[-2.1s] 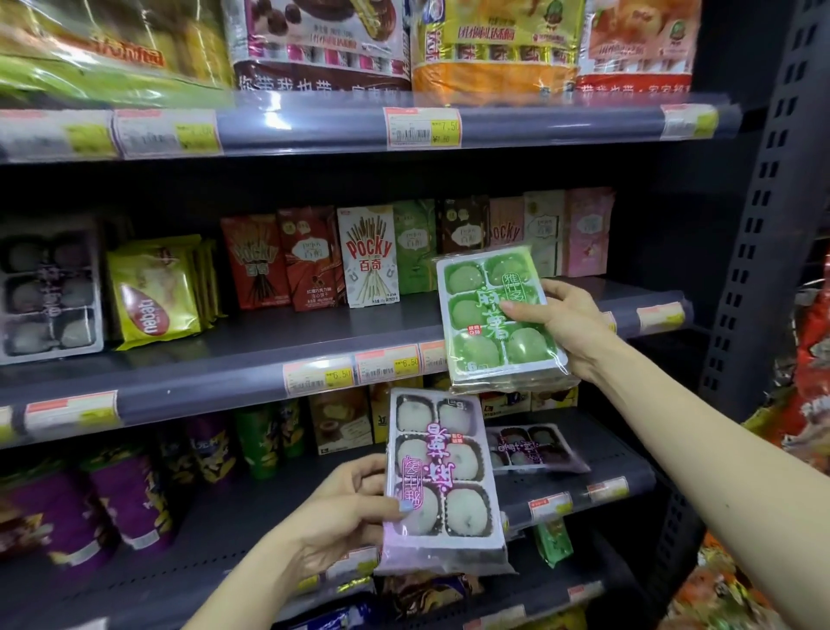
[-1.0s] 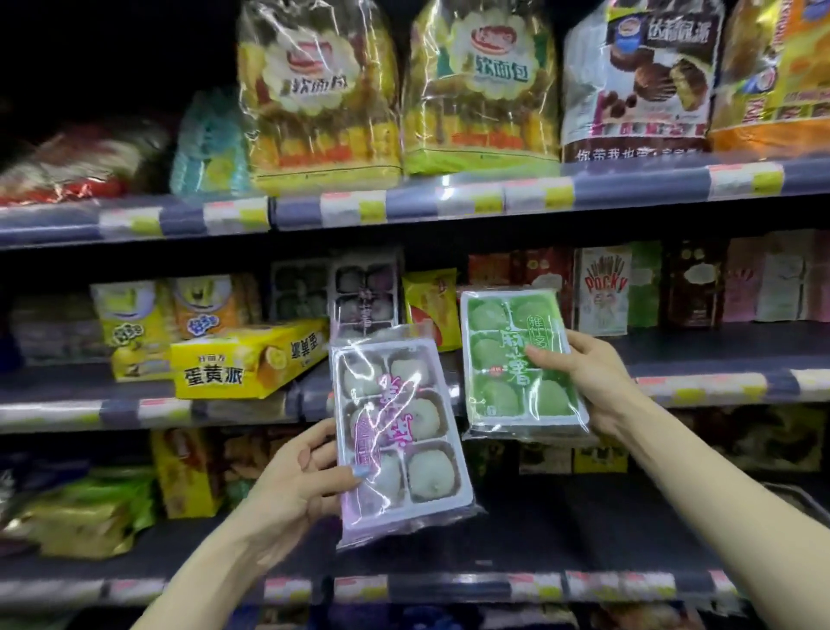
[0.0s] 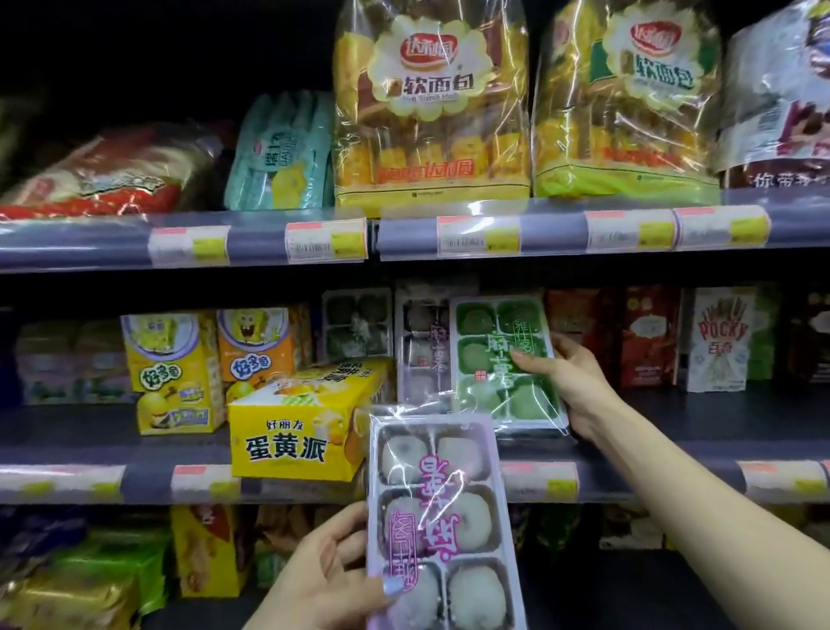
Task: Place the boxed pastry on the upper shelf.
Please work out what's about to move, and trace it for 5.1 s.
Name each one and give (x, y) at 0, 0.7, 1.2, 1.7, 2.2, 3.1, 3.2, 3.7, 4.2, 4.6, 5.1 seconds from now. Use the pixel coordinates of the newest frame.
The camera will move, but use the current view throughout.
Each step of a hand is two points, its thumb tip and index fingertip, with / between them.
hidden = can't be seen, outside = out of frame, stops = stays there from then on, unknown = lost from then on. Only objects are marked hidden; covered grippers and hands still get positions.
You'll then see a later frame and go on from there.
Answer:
purple mochi tray: (441, 526) (476, 366) (440, 359) (436, 355) (437, 357) (438, 354) (437, 355) (440, 353) stops
green mochi tray: (506, 364) (589, 367) (623, 366) (614, 366) (611, 366) (603, 368) (603, 369) (594, 367) (570, 368) (564, 369) (582, 367)
left hand: (406, 606)/(404, 507) (462, 408)/(460, 359) (421, 391)/(416, 354) (410, 388)/(403, 350) (420, 382)/(403, 351) (448, 394)/(401, 326) (444, 391)/(399, 327) (452, 376)/(410, 311) (397, 422)/(355, 361) (372, 452)/(240, 366) (360, 483)/(228, 386)
right hand: (508, 357)/(523, 335) (590, 355)/(602, 340) (625, 357)/(641, 340) (616, 356)/(627, 329) (612, 356)/(626, 332) (605, 357)/(610, 336) (605, 359)/(610, 336) (594, 360)/(602, 337) (571, 359)/(577, 336) (565, 360)/(574, 337) (584, 359)/(601, 337)

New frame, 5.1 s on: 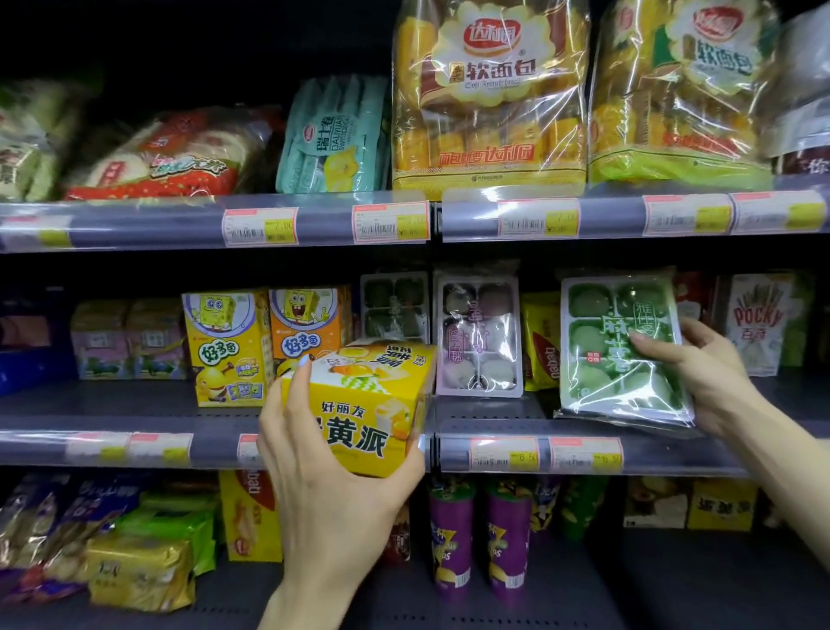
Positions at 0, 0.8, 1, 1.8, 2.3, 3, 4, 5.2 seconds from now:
green mochi tray: (624, 348) (610, 350) (629, 356) (775, 425) outside outside outside outside
yellow egg-yolk pie box: (366, 403) (453, 425) (491, 436) (582, 581) outside outside (749, 568) (805, 558)
left hand: (431, 448)/(312, 356) (519, 517)/(385, 389) (544, 533)/(410, 399) outside/(461, 507) outside/(693, 559) outside/(809, 554) (759, 566)/(665, 478) (760, 492)/(713, 466)
right hand: (629, 340)/(642, 320) (622, 342)/(634, 317) (643, 349)/(647, 323) (801, 426)/(783, 383) outside outside outside outside

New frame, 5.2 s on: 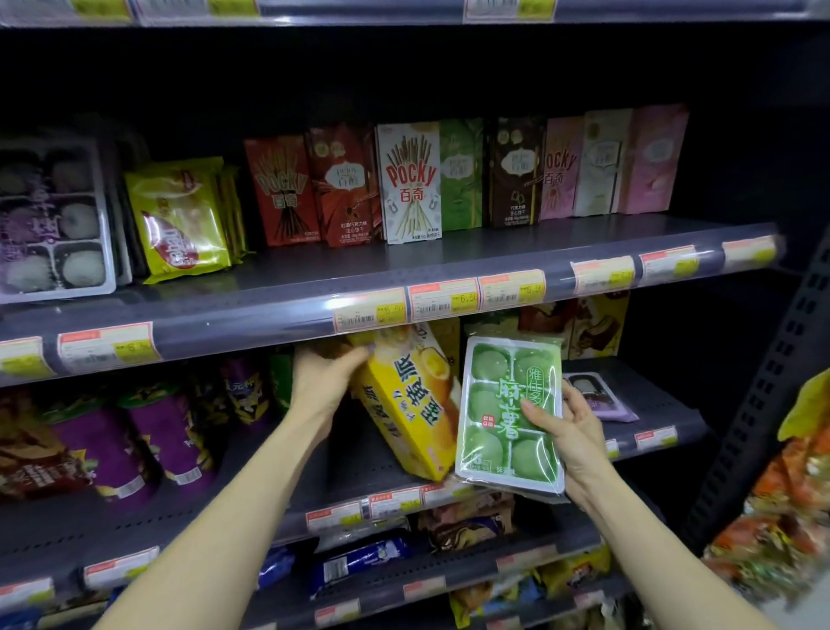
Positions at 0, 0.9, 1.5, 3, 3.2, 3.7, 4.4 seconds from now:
green mochi tray: (512, 414) (504, 420) (513, 417) (484, 436) (476, 429) (470, 419) (466, 425)
yellow egg-yolk pie box: (405, 400) (407, 389) (440, 365) (443, 347) stops
purple mochi tray: (597, 396) (597, 396) (597, 396) (597, 396) (557, 394) (558, 398) (554, 391)
left hand: (376, 350)/(353, 333) (413, 416)/(372, 359) (437, 376)/(414, 348) (484, 447)/(479, 440) (475, 440)/(469, 431) (470, 429)/(466, 419) (467, 433)/(461, 424)
right hand: (519, 408)/(533, 379) (512, 414)/(529, 386) (520, 413)/(537, 385) (514, 405)/(519, 393) (562, 390)/(584, 392) (552, 398)/(632, 395) (556, 391)/(598, 369)

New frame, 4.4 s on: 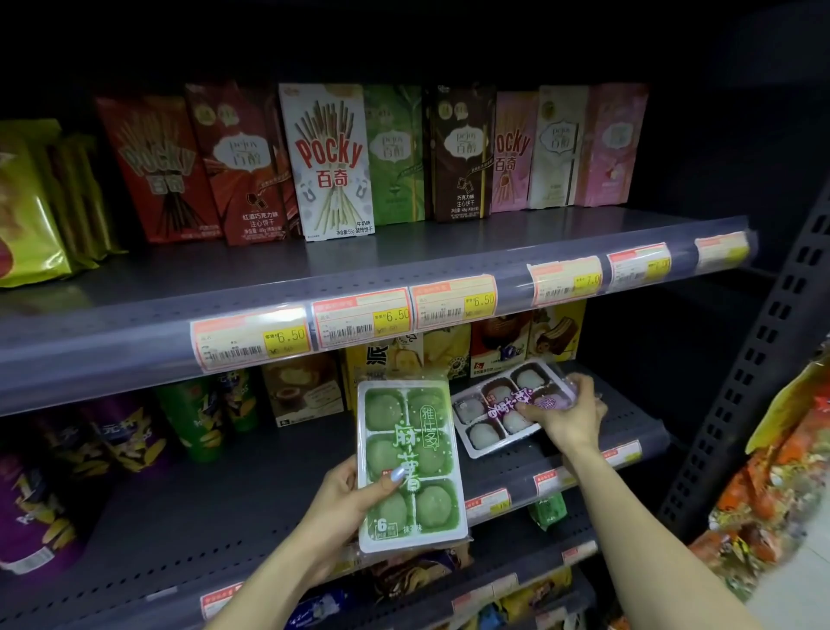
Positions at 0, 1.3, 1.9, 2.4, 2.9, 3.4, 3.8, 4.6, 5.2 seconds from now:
green mochi tray: (409, 464) outside hidden outside outside outside outside outside outside
purple mochi tray: (512, 405) outside hidden outside outside outside outside outside outside
left hand: (408, 478)/(404, 460) outside unknown
right hand: (514, 407)/(558, 379) (211, 511)/(221, 470) outside outside outside outside outside outside outside

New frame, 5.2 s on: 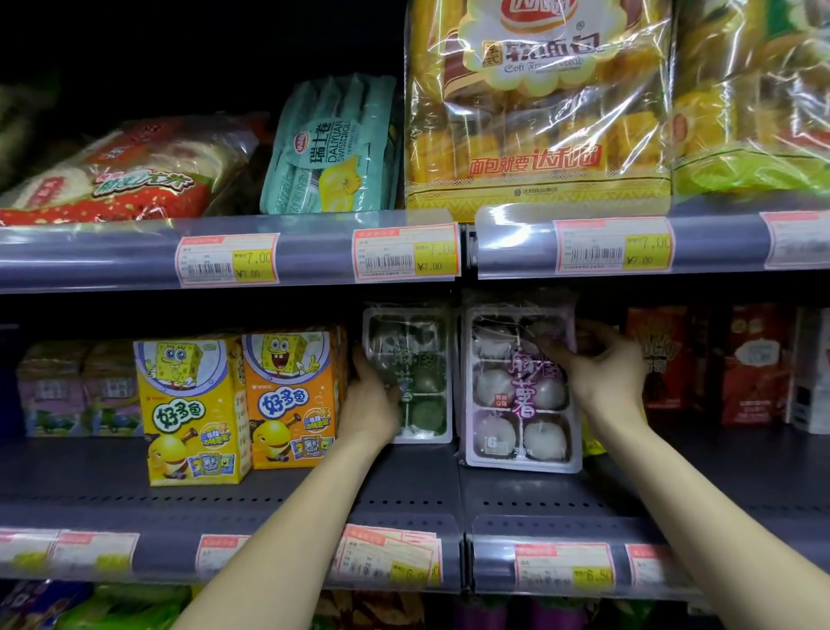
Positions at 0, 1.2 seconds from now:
left hand: (396, 382)/(351, 341) (394, 405)/(348, 356)

